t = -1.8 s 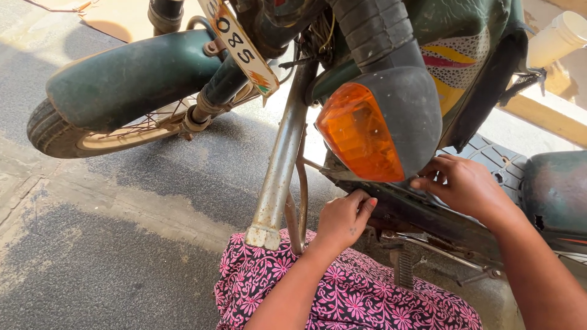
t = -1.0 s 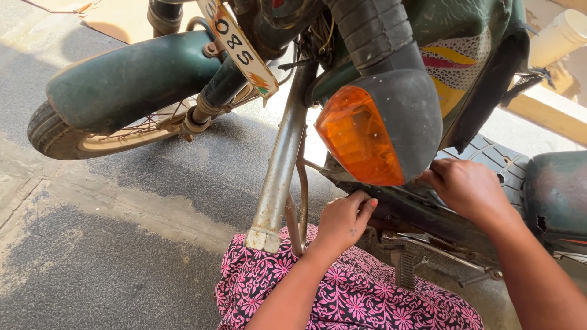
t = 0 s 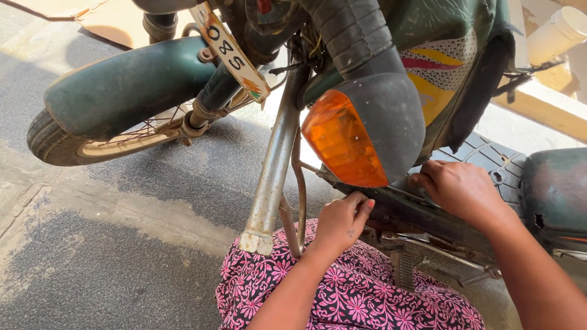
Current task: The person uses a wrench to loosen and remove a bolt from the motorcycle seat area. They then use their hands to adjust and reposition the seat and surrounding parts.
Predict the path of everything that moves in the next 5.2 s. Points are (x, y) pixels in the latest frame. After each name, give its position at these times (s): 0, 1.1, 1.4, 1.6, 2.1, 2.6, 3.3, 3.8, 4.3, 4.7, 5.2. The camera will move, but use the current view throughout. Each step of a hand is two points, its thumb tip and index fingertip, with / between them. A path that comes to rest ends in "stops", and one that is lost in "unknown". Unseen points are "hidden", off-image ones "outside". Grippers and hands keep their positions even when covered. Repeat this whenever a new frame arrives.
right hand: (415, 179)/(430, 181) (417, 177)/(433, 175) (415, 180)/(427, 180) (419, 185)/(420, 175) (415, 181)/(425, 181) (415, 179)/(432, 182) (418, 181)/(425, 176) (426, 181)/(434, 175) stops

